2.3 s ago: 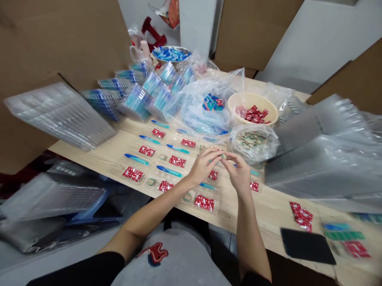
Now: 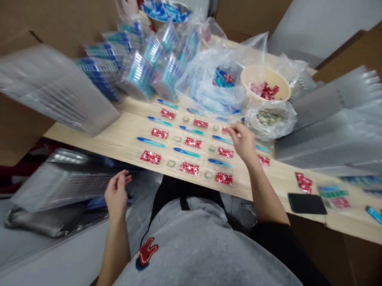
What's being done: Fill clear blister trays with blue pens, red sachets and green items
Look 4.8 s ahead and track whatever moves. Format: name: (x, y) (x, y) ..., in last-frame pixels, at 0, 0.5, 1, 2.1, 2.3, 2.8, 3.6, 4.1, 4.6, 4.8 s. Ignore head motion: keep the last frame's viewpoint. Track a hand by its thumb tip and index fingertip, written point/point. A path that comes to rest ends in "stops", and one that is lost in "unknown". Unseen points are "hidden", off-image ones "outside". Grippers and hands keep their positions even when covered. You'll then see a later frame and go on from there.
small stack of green items: hidden hidden hidden (279, 116) (283, 117) (283, 116) (287, 117) (287, 116) (289, 115) (284, 115)
left hand: (123, 175)/(126, 172) (249, 127)/(250, 127) (259, 128)/(261, 127) (274, 120)/(279, 119) (282, 117)/(282, 114) (278, 116)/(278, 115) (281, 116)/(284, 114) (282, 116)/(283, 112) (287, 116)/(292, 113) (284, 116)/(286, 112)
right hand: (228, 127)/(226, 133) (261, 190)/(267, 184) (260, 191)/(265, 186) (299, 146)/(295, 141) (287, 119)/(281, 116) (290, 119)/(282, 116) (288, 120)/(283, 115) (293, 115)/(287, 113) (286, 117)/(286, 111) (282, 117)/(281, 110)

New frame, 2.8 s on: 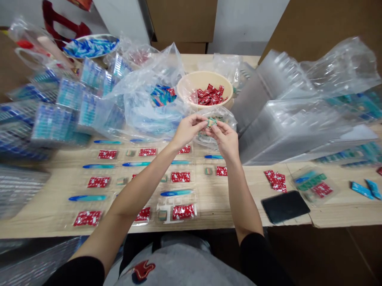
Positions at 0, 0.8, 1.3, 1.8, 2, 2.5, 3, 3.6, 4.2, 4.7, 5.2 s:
small stack of green items: (211, 123) (213, 123) (212, 122) (214, 121) (210, 122) (206, 129) (197, 128) (204, 125) stops
left hand: (207, 123)/(208, 122) (209, 124)/(211, 120) (209, 123)/(209, 119) (210, 124)/(216, 118) (207, 125)/(212, 118) (202, 130)/(209, 125) (194, 131)/(198, 125) (200, 128)/(203, 126) (200, 126)/(202, 124) (201, 128)/(203, 124) (199, 131)/(205, 119)

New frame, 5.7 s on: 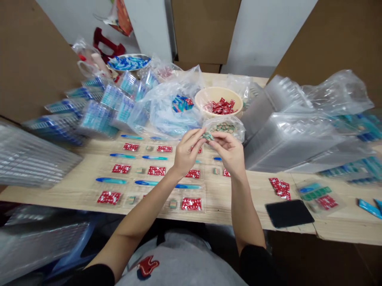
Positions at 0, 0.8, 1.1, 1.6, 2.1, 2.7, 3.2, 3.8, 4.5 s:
small stack of green items: (207, 136) (131, 179) (111, 207) (90, 194) (89, 193) (91, 197) stops
left hand: (204, 140)/(209, 127) (125, 184)/(124, 176) (106, 212)/(112, 204) (85, 192)/(89, 191) (85, 193)/(89, 192) (84, 196)/(86, 197) (81, 191)/(82, 192) (114, 174)/(115, 173) (203, 137)/(206, 136)
right hand: (209, 143)/(211, 136) (128, 188)/(133, 176) (108, 212)/(113, 205) (137, 196)/(141, 189) (147, 197)/(151, 192) (179, 171)/(179, 168) (209, 133)/(212, 138) (217, 140)/(216, 137) (223, 127)/(222, 127)

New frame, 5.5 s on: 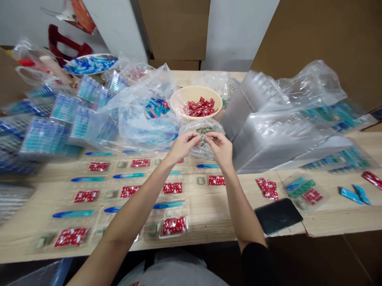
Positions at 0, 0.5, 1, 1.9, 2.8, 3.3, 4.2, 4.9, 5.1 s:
small stack of green items: (203, 137) (203, 136) (203, 136) (200, 135) (191, 137) (199, 136) (200, 136) (206, 145) (206, 144)
left hand: (205, 139)/(202, 140) (203, 135)/(199, 137) (201, 136)/(201, 136) (199, 135)/(201, 131) (189, 137)/(188, 137) (195, 139)/(197, 137) (196, 139)/(200, 130) (203, 149)/(209, 142) (203, 150)/(207, 141)
right hand: (205, 138)/(205, 136) (204, 139)/(206, 135) (205, 135)/(204, 131) (200, 137)/(200, 135) (195, 138)/(194, 139) (200, 132)/(199, 134) (199, 141)/(198, 138) (209, 148)/(205, 146) (207, 148)/(202, 145)

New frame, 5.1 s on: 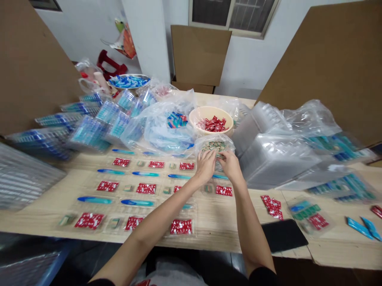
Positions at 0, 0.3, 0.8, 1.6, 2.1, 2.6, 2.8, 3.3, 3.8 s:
small stack of green items: (218, 155) (214, 154) (214, 149) (222, 175) (201, 190) (165, 188) (153, 184) (160, 182) (163, 179)
left hand: (214, 160)/(219, 152) (210, 152)/(213, 145) (211, 151)/(214, 145) (215, 185)/(224, 158) (193, 195)/(200, 185) (152, 193)/(157, 185) (138, 184)/(146, 175) (154, 192)/(154, 180) (156, 188)/(160, 180)
right hand: (218, 159)/(214, 155) (211, 157)/(208, 150) (213, 154)/(210, 142) (223, 177)/(231, 162) (205, 195)/(210, 177) (176, 201)/(169, 201) (168, 201)/(155, 202) (167, 187)/(166, 182) (160, 186)/(162, 173)

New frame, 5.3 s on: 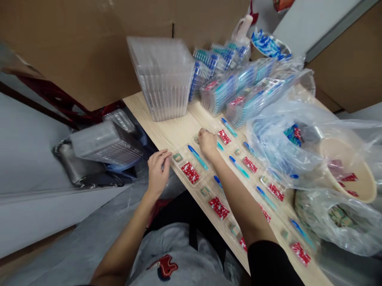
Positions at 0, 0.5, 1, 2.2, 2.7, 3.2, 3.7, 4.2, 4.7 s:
small stack of green items: hidden hidden hidden (335, 215) (370, 235) (364, 234) (367, 233) (370, 237) (376, 240)
left hand: (168, 158)/(172, 155) (165, 157)/(164, 160) (182, 171)/(182, 159) (273, 204)/(268, 195) (361, 235)/(360, 232) (351, 221)/(355, 221) (357, 222)/(359, 219) (356, 229)/(364, 229) (371, 237)/(367, 231)

